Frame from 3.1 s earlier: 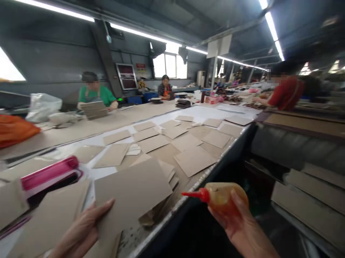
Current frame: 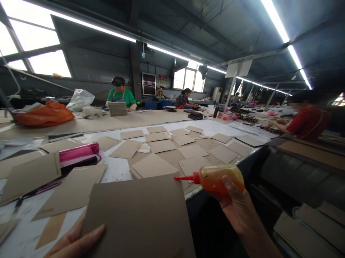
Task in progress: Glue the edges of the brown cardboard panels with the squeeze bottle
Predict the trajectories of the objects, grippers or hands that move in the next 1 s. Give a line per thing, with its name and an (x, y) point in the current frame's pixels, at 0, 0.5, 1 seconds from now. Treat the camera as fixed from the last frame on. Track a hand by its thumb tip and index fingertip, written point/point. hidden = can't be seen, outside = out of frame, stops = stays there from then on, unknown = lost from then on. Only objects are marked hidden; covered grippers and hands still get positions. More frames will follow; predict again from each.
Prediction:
squeeze glue bottle with red nozzle: (218, 179) (217, 187) (213, 169)
right hand: (222, 179)/(220, 169) (222, 186)/(218, 177) (218, 166)/(213, 160)

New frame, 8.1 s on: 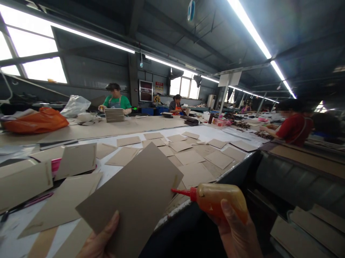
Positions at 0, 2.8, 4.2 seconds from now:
squeeze glue bottle with red nozzle: (219, 201) (206, 202) (199, 191)
brown cardboard panel: hidden (162, 212) (166, 236)
right hand: (222, 202)/(225, 189) (208, 206)/(210, 186) (210, 181)/(197, 177)

